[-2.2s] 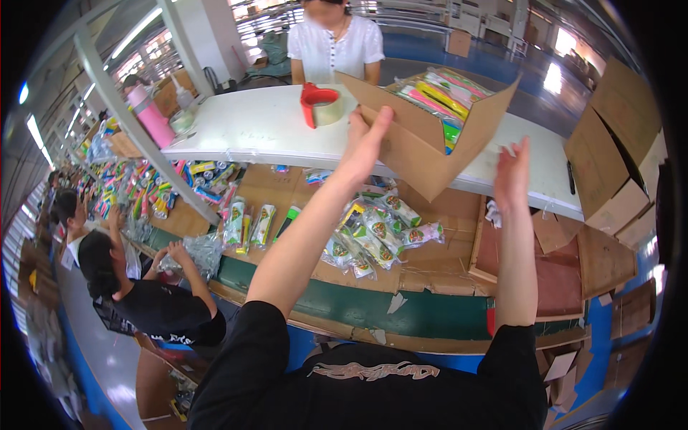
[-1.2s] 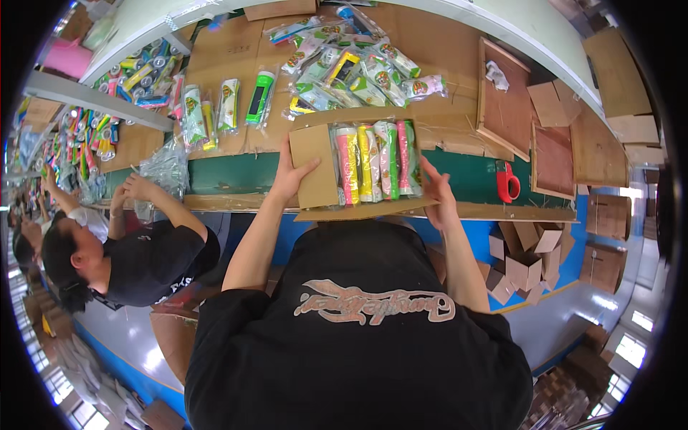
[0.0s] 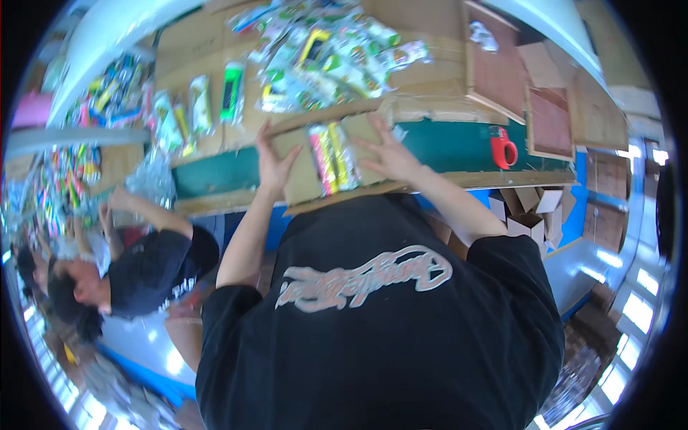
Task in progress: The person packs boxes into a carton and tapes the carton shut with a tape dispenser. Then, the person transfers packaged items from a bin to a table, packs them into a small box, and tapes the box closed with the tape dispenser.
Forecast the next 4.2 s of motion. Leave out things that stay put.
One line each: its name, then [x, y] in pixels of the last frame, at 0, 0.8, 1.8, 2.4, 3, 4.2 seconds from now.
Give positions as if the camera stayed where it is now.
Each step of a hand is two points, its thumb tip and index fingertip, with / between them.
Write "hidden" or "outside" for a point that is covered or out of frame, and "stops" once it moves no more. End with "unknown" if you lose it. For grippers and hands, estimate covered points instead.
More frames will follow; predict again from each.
red tape dispenser: [503, 149] [503, 149] [503, 149] [492, 141] [375, 155] [350, 158]
left hand: [300, 148]/[271, 129] [338, 146]/[320, 116] [351, 153]/[329, 124] [336, 148]/[318, 125] [337, 140]/[336, 134] [261, 170]/[266, 182]
right hand: [365, 162]/[356, 137] [377, 179]/[374, 159] [357, 138]/[357, 118] [488, 150]/[504, 149] [386, 170]/[384, 158] [364, 170]/[374, 157]

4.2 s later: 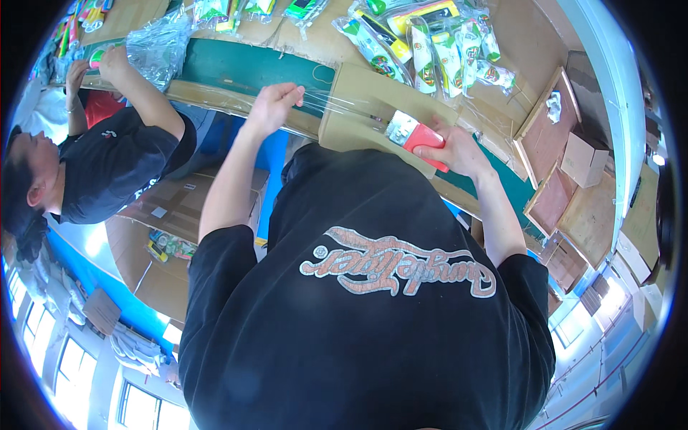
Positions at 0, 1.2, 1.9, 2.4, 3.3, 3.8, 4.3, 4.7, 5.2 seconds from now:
small cardboard box of packaged items: [385, 116] [388, 120] [389, 120] [401, 124] [399, 121] [384, 121] [392, 120] [401, 130] [444, 244]
red tape dispenser: [417, 138] [413, 148] [479, 167] [446, 156] [479, 157] stops
left hand: [302, 89]/[298, 104] [416, 93]/[403, 94] [406, 90]/[394, 93] [420, 128]/[416, 90] [399, 92]/[397, 80] [307, 66]/[324, 71] [315, 67]/[325, 63] [345, 49]/[359, 62] [454, 176]/[443, 170]
right hand: [418, 154]/[426, 144] [414, 155]/[426, 151] [479, 169]/[490, 178] [452, 161]/[454, 165] [445, 125]/[453, 113] [447, 119]/[451, 112] [449, 123]/[458, 109] [464, 163]/[454, 142] [431, 287]/[433, 262]

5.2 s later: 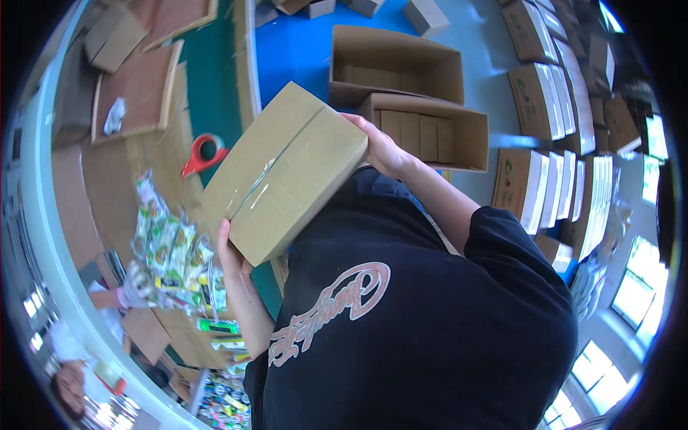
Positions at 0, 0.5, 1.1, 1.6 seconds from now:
small cardboard box of packaged items: [282, 172] [365, 121] [395, 171] [426, 132]
left hand: [224, 221]/[236, 204] [310, 91]/[313, 104] [372, 140]/[373, 159] [320, 135]/[325, 142]
right hand: [356, 120]/[332, 118] [430, 130]/[406, 132] [386, 206]/[408, 165] [419, 146]/[456, 127]

